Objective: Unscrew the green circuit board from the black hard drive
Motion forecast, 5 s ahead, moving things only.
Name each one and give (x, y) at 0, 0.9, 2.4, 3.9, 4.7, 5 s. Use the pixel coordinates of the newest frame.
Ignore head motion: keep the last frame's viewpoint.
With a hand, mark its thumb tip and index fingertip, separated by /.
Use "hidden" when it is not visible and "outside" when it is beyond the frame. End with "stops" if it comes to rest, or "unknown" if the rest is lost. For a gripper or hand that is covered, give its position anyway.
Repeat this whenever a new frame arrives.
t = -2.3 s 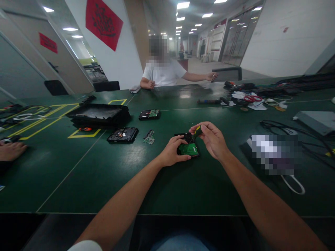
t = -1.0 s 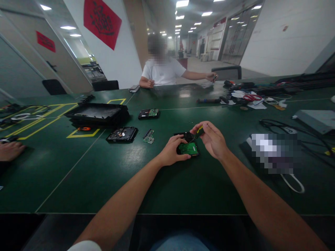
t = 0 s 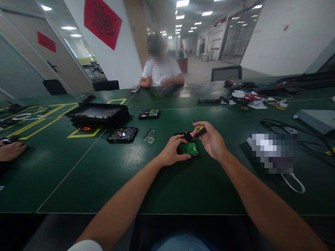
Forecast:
right hand: (206, 122)/(196, 124) (207, 122)/(198, 125) (205, 123)/(198, 125) (205, 122)/(194, 125) (206, 122)/(193, 124) (199, 125)/(191, 124)

